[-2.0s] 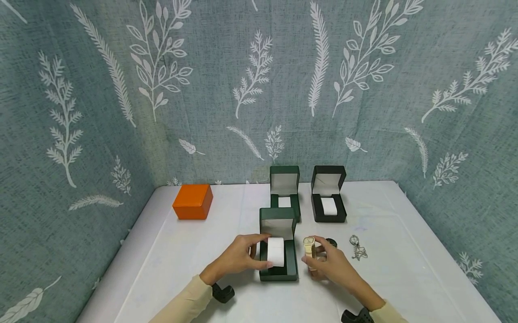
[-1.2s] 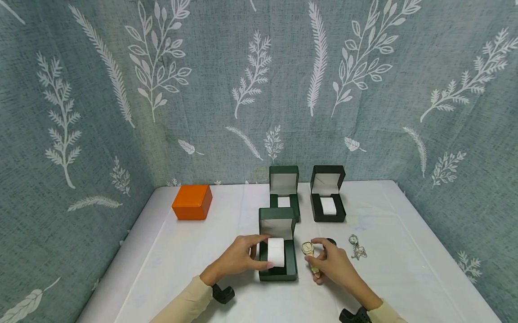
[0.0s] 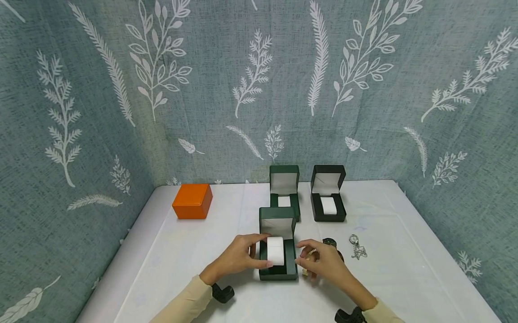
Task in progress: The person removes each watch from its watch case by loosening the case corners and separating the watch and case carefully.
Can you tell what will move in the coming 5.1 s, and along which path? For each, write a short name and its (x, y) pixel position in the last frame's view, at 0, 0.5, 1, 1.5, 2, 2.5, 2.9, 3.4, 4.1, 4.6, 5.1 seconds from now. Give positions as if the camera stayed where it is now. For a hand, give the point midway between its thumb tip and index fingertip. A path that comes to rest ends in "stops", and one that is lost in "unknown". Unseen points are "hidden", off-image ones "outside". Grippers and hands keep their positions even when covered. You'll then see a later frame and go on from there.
left hand: (265, 249) (265, 249) (266, 249) (268, 251) (268, 252) (269, 252) (269, 252) (269, 253) (254, 249) (255, 254) (250, 248)
right hand: (288, 253) (283, 254) (282, 255) (282, 255) (282, 255) (282, 255) (283, 255) (283, 255) (286, 254) (286, 258) (278, 250)

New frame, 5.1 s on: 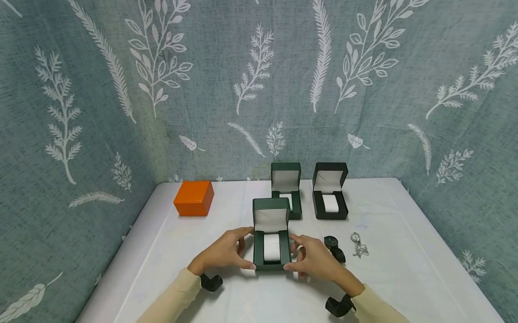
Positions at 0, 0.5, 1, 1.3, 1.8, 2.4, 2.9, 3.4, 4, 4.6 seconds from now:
green watch box: (272, 235) (256, 214) (246, 202) (244, 199) (244, 196) stops
white watch cushion: (272, 247) (257, 225) (247, 213) (245, 211) (243, 207) stops
left hand: (251, 246) (236, 224) (227, 213) (225, 210) (225, 206) (224, 205) (224, 209) (221, 223) (220, 225) (180, 199)
right hand: (279, 248) (263, 227) (252, 214) (250, 211) (248, 209) (248, 207) (247, 207) (251, 222) (252, 237) (231, 226)

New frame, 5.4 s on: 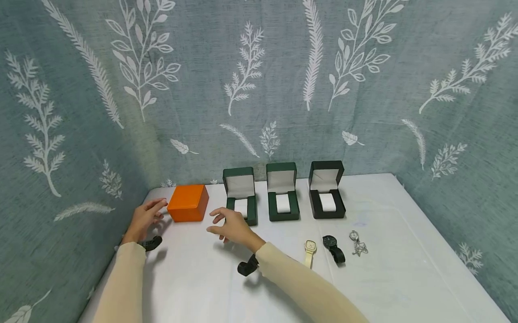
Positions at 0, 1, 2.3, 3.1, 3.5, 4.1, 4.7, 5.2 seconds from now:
orange watch box: (188, 203) (188, 203) (187, 210) (188, 220) (191, 227) (212, 238) (226, 248) (240, 252)
left hand: (160, 199) (167, 195) (168, 210) (169, 220) (175, 227) (192, 236) (205, 245) (219, 249)
right hand: (202, 222) (196, 215) (194, 219) (196, 225) (201, 230) (223, 242) (236, 254) (251, 259)

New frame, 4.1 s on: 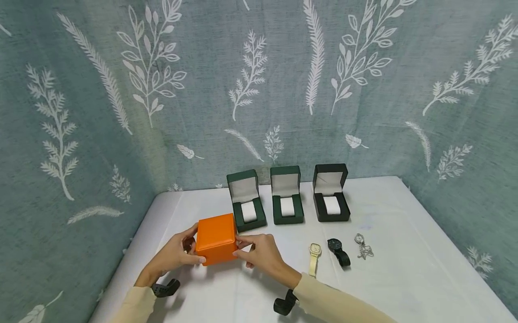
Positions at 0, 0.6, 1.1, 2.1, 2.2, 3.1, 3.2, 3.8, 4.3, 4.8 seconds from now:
orange watch box: (217, 240) (230, 249) (245, 254) (257, 258) (257, 259) (256, 262) (256, 262) (252, 262) stops
left hand: (197, 238) (210, 247) (224, 251) (236, 255) (236, 256) (236, 259) stops
right hand: (228, 244) (241, 256) (256, 261) (268, 268) (268, 269) (262, 257) (261, 257) (256, 258) (252, 255) (252, 250)

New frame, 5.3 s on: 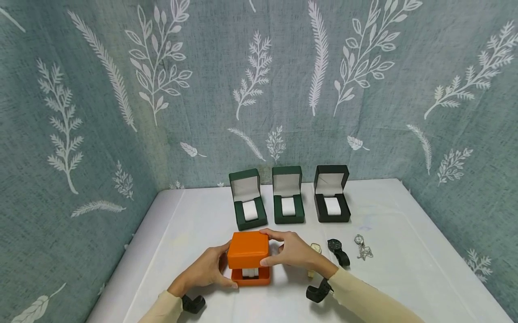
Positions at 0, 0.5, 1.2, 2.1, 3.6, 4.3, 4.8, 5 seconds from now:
right hand: (254, 243) (254, 235) (255, 228) (257, 220) (258, 258) stops

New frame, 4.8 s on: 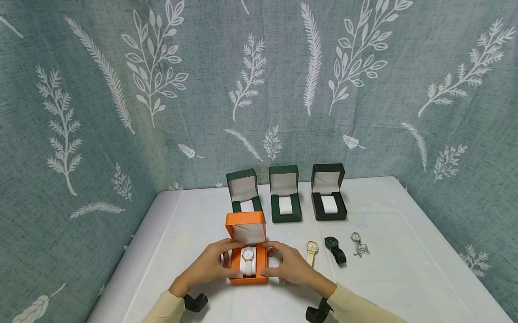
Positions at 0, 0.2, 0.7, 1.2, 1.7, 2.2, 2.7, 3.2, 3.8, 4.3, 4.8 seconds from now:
right hand: (254, 257) (254, 257) (253, 258) (254, 257) (253, 258) (253, 257) (254, 257) (254, 257) (248, 253) (243, 252) (242, 252)

